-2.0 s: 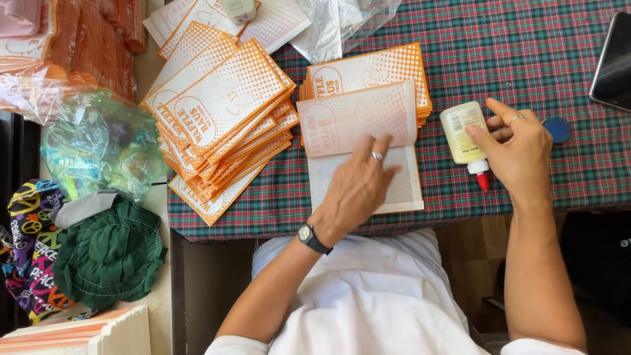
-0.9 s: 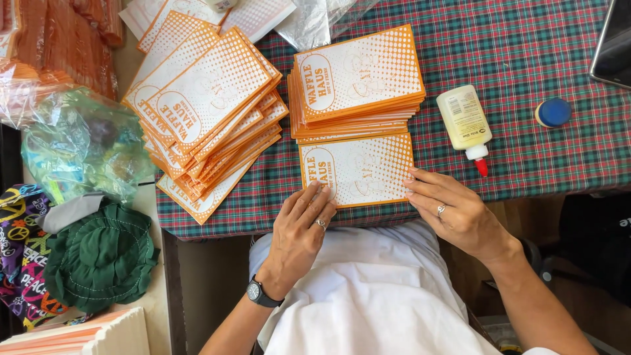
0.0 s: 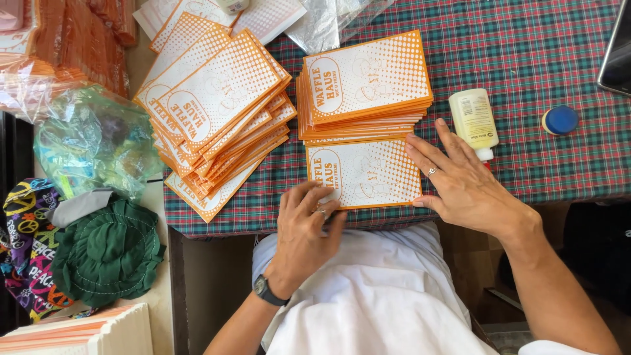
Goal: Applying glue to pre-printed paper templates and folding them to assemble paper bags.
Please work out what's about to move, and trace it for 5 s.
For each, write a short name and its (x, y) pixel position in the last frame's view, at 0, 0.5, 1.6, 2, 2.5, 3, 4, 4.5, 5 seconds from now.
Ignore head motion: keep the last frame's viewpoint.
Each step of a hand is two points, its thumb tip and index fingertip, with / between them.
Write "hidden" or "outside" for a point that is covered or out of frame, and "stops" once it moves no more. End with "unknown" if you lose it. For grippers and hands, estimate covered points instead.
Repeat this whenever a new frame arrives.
glue bottle with red nozzle: (473, 122) (473, 122) (473, 122) (473, 122) (473, 122) (474, 118) (462, 126) (474, 187) (464, 193)
orange and white paper bag: (364, 175) (362, 173) (236, 91) stops
orange and white paper bag: (367, 77) (367, 77) (360, 176) (368, 175) (370, 167) (365, 160) (359, 151) stops
left hand: (344, 209)/(338, 204) (331, 177)/(329, 145) (232, 116)/(242, 85) (352, 196)/(347, 175) (358, 196)/(348, 163) (395, 178)/(381, 161) (396, 214)/(383, 134) (395, 218)/(383, 137) (386, 203)/(378, 143)
right hand: (417, 202)/(405, 143) (416, 203)/(406, 146) (401, 201)/(383, 189) (451, 192)/(424, 160) (429, 174)/(403, 177) (465, 136)/(504, 99) (445, 136)/(463, 118) (460, 203)/(475, 180) (452, 206)/(467, 192)

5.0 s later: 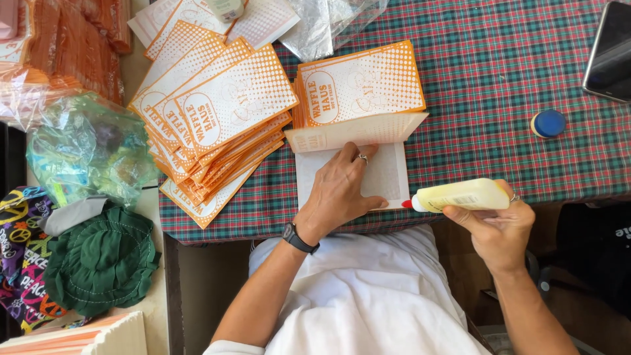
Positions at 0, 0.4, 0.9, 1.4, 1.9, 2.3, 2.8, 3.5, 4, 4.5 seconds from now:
glue bottle with red nozzle: (459, 196) (375, 206) (409, 166) (452, 137) (461, 132) stops
orange and white paper bag: (354, 155) (352, 149) (353, 148) (356, 176) (354, 177) (353, 177) (354, 178) (354, 180) (347, 219) (234, 104)
orange and white paper bag: (361, 85) (361, 85) (361, 85) (361, 85) (361, 85) (361, 85) (361, 85) (361, 85) (360, 88) (366, 181)
left hand: (383, 206)/(374, 148) (366, 161)/(358, 171) (374, 179)/(370, 177) (382, 241)/(377, 237) (326, 210)/(332, 208) (325, 212)/(331, 209) (337, 217)/(328, 214) (305, 170)/(298, 150) (341, 227)/(356, 202) (290, 138)/(251, 88)
right hand: (448, 209)/(462, 195) (359, 215)/(373, 197) (406, 184)/(416, 157) (458, 135)/(480, 96) (405, 206)/(398, 207) (405, 205)/(400, 206) (401, 206)/(396, 154) (405, 208)/(396, 149) (392, 119)/(375, 102) (397, 212)/(388, 188)

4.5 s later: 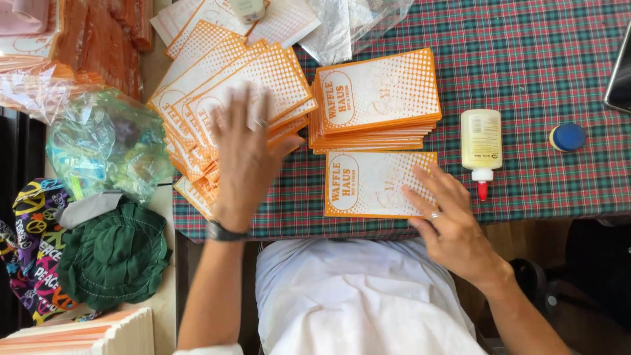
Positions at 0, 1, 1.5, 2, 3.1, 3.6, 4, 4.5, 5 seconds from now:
glue bottle with red nozzle: (481, 144) (481, 144) (514, 135) (487, 149) (469, 138) (476, 157) (474, 193) (478, 202) (406, 214)
orange and white paper bag: (381, 184) (375, 174) (376, 157) (375, 150) (362, 162) (363, 162) (360, 163) (358, 162) (354, 158)
left hand: (304, 138)/(269, 87) (413, 192)/(414, 180) (415, 199)/(404, 143) (417, 218)/(400, 150) (409, 232)/(392, 146) (420, 212)/(394, 145) (408, 222)/(393, 145) (404, 215)/(391, 148) (375, 181)/(383, 170)
right hand: (408, 216)/(401, 192) (467, 161)/(445, 151) (490, 149)/(505, 127) (462, 158)/(484, 144) (446, 149)/(466, 131) (455, 170)/(471, 152) (458, 210)/(474, 185) (459, 214)/(477, 198) (388, 226)/(402, 207)

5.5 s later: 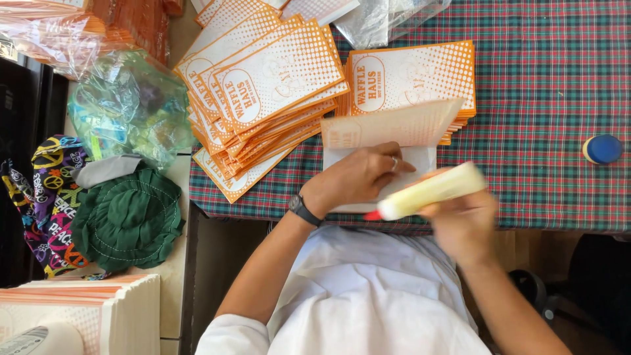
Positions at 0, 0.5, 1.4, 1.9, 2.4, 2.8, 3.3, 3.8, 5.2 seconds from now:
glue bottle with red nozzle: (431, 192) (502, 164) (512, 163) stops
orange and white paper bag: (383, 148) (378, 174) (382, 175) (381, 176) (383, 175) (383, 176) (382, 177) (379, 176) (273, 73)
orange and white paper bag: (411, 76) (411, 76) (411, 76) (411, 76) (411, 76) (411, 76) (411, 76) (411, 76) (412, 162)
left hand: (397, 178)/(413, 174) (423, 226)/(423, 230) (370, 200)/(366, 205) (354, 203)/(359, 206) (340, 198)/(342, 200) (335, 204)/(353, 196) (335, 206)/(346, 204) (359, 171)/(369, 155) (283, 107)/(267, 74)
right hand: (414, 209)/(429, 181) (509, 161)/(539, 137) (428, 215)/(423, 213) (428, 213)/(424, 213) (429, 212)/(426, 214) (430, 209)/(428, 205) (431, 218)/(435, 152) (430, 219)/(433, 154) (436, 195)/(427, 188)

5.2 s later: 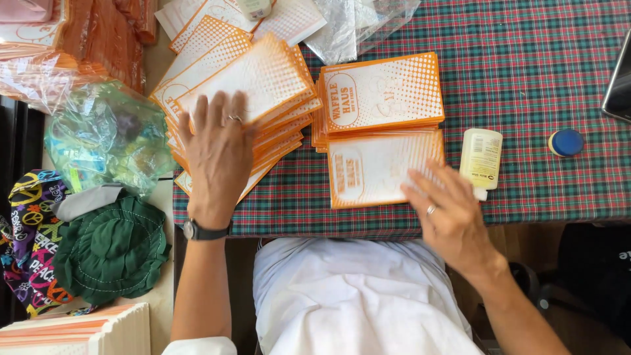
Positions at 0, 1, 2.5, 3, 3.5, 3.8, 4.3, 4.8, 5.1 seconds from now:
glue bottle with red nozzle: (480, 162) (480, 162) (489, 160) (509, 208) (478, 216) (425, 214) (421, 194) (503, 177) (503, 179)
orange and white paper bag: (386, 169) (390, 173) (385, 153) (385, 152) (383, 152) (385, 149) (379, 149) (367, 183) (365, 183)
left hand: (256, 125)/(238, 95) (408, 249)/(403, 224) (415, 230)/(410, 152) (412, 219)/(409, 152) (393, 203)/(404, 153) (391, 178)/(391, 168) (395, 173)/(403, 165) (384, 245)/(383, 243) (333, 216)/(344, 211)
right hand: (411, 199)/(403, 192) (440, 190)/(417, 187) (477, 163)/(509, 154) (499, 216)/(525, 198) (470, 222)/(493, 207) (418, 219)/(433, 204) (417, 206)/(435, 179) (508, 165)/(523, 145) (441, 203)/(438, 201)

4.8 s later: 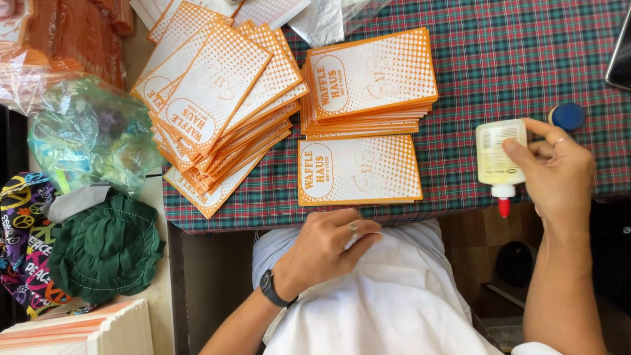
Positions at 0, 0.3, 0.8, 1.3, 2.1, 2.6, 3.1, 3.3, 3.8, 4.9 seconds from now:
orange and white paper bag: (359, 170) (357, 170) (357, 170) (357, 171) (356, 172) (355, 183) (218, 73) (226, 93) (229, 102) (229, 102)
orange and white paper bag: (372, 73) (372, 73) (372, 73) (372, 73) (372, 73) (372, 73) (367, 81) (375, 151) (376, 176) (373, 158)
left hand: (378, 232)/(377, 230) (326, 205)/(336, 199) (328, 204)/(335, 198) (329, 204)/(332, 197) (300, 165)/(305, 132) (346, 217)/(365, 186) (223, 106)/(225, 70) (281, 122)/(243, 90) (356, 177)/(360, 172) (401, 184)/(391, 150)
right hand: (506, 144)/(522, 122) (436, 187)/(434, 185) (408, 198)/(402, 200) (407, 200)/(404, 144) (407, 205)/(403, 146) (406, 206)/(410, 159) (399, 120)/(384, 106) (410, 179)/(392, 168) (458, 180)/(439, 176) (487, 159)/(504, 145)

